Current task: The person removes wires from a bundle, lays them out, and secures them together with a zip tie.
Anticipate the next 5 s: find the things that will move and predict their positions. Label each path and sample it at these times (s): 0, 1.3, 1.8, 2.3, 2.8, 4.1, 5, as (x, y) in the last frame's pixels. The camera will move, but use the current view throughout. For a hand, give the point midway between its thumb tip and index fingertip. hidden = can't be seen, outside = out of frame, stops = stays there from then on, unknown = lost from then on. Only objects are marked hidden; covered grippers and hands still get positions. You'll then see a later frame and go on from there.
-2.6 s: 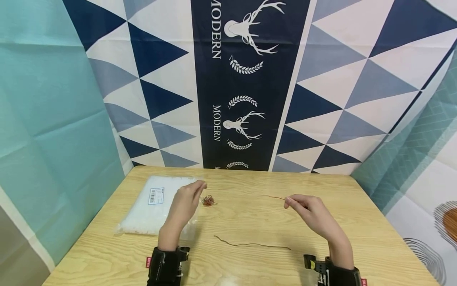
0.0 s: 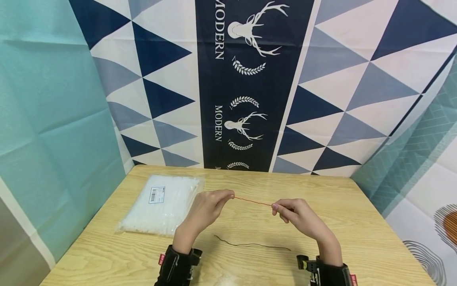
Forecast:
thin orange-red wire: (253, 202) (247, 201) (256, 209) (253, 225) (250, 233) stops
left hand: (240, 197) (248, 200) (252, 203) (249, 222) (246, 237) (222, 205) (255, 194)
right hand: (281, 211) (287, 201) (270, 215) (271, 229) (272, 238) (256, 221) (251, 201)

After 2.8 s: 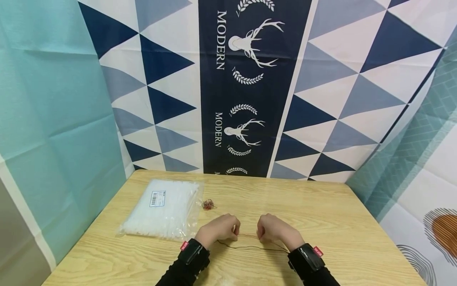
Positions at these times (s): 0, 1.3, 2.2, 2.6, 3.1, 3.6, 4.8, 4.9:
small tangled wire bundle: (208, 205) hidden hidden (241, 200) (237, 201) hidden hidden (209, 189)
left hand: (244, 239) (221, 209) (254, 197) (256, 199) (252, 202) (243, 196) (216, 185) (221, 189)
right hand: (269, 240) (254, 223) (249, 204) (251, 205) (255, 210) (254, 220) (261, 209) (259, 207)

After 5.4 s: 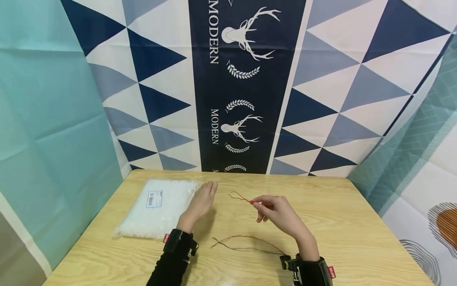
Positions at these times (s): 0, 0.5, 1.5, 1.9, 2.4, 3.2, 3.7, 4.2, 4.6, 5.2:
thin orange-red wire: (244, 199) (245, 204) (251, 203) (249, 200) (249, 197) (257, 195) (255, 193) (261, 193) (247, 194) (240, 198)
left hand: (222, 184) (218, 210) (258, 205) (255, 200) (261, 201) (251, 206) (242, 203) (222, 185) (255, 194) (238, 196)
right hand: (259, 204) (259, 209) (260, 201) (259, 193) (259, 194) (277, 191) (281, 189) (287, 187) (257, 193) (261, 210)

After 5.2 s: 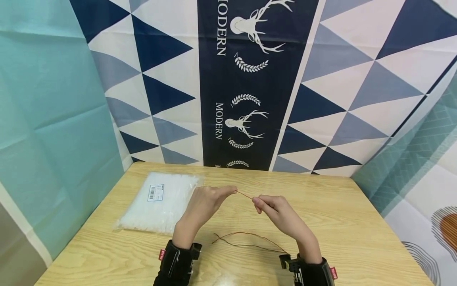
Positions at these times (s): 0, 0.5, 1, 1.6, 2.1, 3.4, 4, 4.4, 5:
thin orange-red wire: (244, 195) (252, 198) (255, 199) (247, 199) (252, 205) (252, 199) (247, 207) (244, 223) (243, 226)
left hand: (241, 193) (245, 195) (245, 196) (248, 198) (262, 205) (237, 199) (247, 209) (237, 223) (236, 222)
right hand: (265, 208) (278, 211) (284, 212) (289, 190) (259, 203) (283, 208) (261, 208) (262, 223) (262, 233)

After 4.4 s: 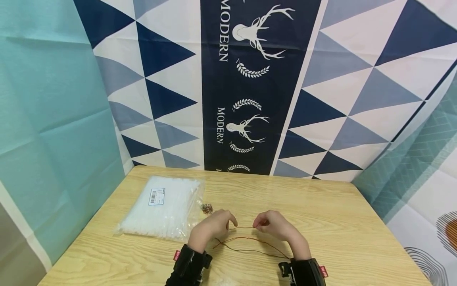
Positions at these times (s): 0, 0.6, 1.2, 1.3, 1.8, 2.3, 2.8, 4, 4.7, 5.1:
small tangled wire bundle: (206, 208) (206, 208) (206, 208) (206, 208) hidden hidden hidden hidden (241, 211) (240, 206)
left hand: (238, 228) (237, 227) (219, 208) (217, 212) (218, 212) (221, 204) (254, 197) (264, 202) (260, 216) (258, 209)
right hand: (263, 228) (264, 238) (267, 240) (267, 238) (269, 233) (266, 227) (253, 209) (259, 205) (264, 215) (263, 207)

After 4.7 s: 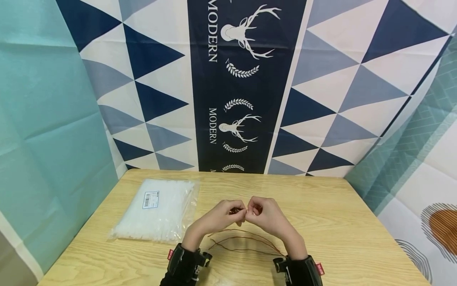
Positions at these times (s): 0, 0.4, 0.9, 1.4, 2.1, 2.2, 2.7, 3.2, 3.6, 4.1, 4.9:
small tangled wire bundle: (235, 211) (233, 206) (232, 207) hidden hidden hidden hidden hidden hidden hidden (205, 206)
thin brown wire: hidden (247, 202) (248, 207) (245, 202) (244, 203) (244, 203) (243, 204) (245, 203) (252, 199) (254, 202) (249, 215)
left hand: (254, 215) (252, 207) (253, 208) (246, 205) (251, 209) (252, 210) (244, 209) (235, 206) (217, 202) (212, 208) (258, 206)
right hand: (258, 214) (257, 206) (257, 206) (260, 205) (249, 205) (248, 205) (255, 209) (264, 209) (271, 206) (271, 209) (258, 215)

